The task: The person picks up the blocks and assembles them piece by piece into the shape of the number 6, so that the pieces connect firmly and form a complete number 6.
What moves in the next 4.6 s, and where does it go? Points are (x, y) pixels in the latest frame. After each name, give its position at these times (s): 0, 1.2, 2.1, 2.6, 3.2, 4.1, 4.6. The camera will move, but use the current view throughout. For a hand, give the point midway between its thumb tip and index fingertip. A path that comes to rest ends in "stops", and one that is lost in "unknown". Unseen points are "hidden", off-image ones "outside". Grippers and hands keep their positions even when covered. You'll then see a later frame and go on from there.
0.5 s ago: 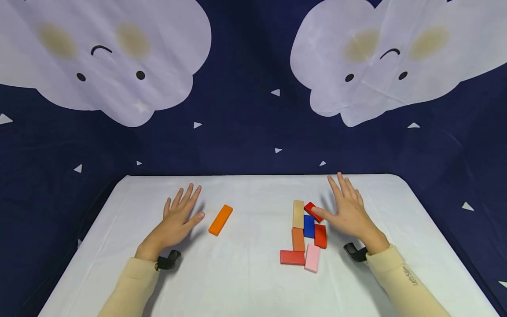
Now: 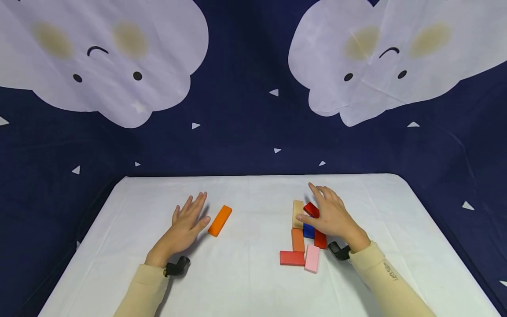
natural wood block: (298, 214) (298, 213) (296, 211) (295, 208) (288, 203) (271, 194) (263, 191)
left hand: (208, 205) (217, 216) stops
right hand: (305, 200) (296, 212) (295, 210) (295, 208) (288, 203) (269, 195) (262, 193)

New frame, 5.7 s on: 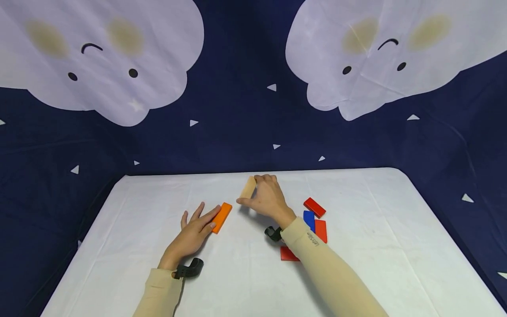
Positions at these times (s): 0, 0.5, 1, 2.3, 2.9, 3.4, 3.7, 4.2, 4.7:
natural wood block: (248, 188) (242, 188) (239, 189) (236, 190) (236, 192) stops
right hand: (247, 189) (241, 189) (238, 189) (236, 190) (240, 191) (242, 191) (243, 191) (243, 192) (248, 187)

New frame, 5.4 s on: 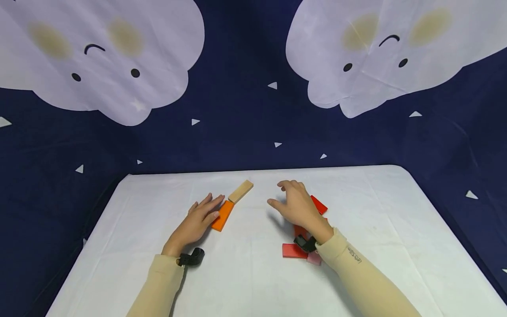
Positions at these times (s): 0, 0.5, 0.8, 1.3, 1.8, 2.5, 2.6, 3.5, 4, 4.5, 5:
coral red block: (295, 251) (295, 251) (295, 251) (291, 250) (285, 255) (281, 257) (280, 256) (252, 246) (239, 244) (230, 244) (222, 245)
left hand: (221, 205) (225, 200) (231, 197) stops
right hand: (274, 193) (292, 223) (294, 242) (296, 254) (288, 257) (285, 258) (284, 257) (253, 246) (240, 244) (232, 244) (222, 244)

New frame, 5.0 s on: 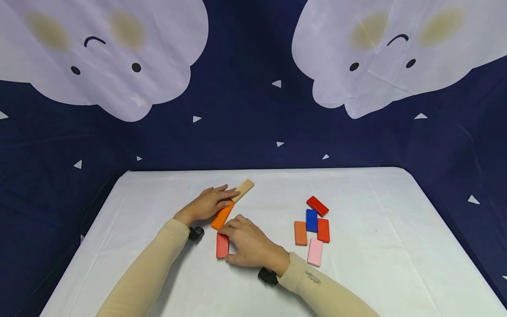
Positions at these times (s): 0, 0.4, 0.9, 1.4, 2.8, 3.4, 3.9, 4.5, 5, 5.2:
right hand: (222, 244) (218, 246) (215, 246) (215, 246) (215, 241) (241, 233) (269, 227) (291, 229) (299, 233) (298, 234)

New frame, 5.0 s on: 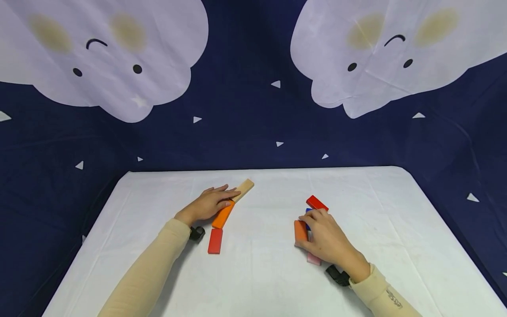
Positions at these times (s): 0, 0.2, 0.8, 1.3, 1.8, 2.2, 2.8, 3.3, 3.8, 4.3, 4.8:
salmon orange block: (300, 232) (300, 231) (297, 233) (295, 232) (290, 233) (283, 234) (272, 238) (264, 242) (255, 248) (245, 255) (238, 260)
right hand: (299, 232) (298, 233) (295, 234) (293, 233) (287, 234) (279, 235) (268, 240) (260, 244) (252, 250) (242, 257) (234, 263)

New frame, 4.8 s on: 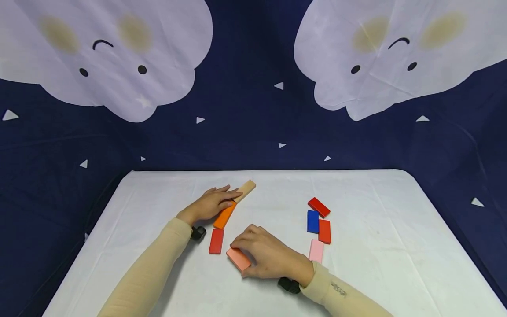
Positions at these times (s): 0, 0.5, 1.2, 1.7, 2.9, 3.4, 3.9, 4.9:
salmon orange block: (239, 260) (232, 263) (224, 268) (224, 268) (222, 265) stops
right hand: (236, 263) (229, 267) (222, 273) (222, 271) (224, 271) (225, 269) (225, 267) (264, 251)

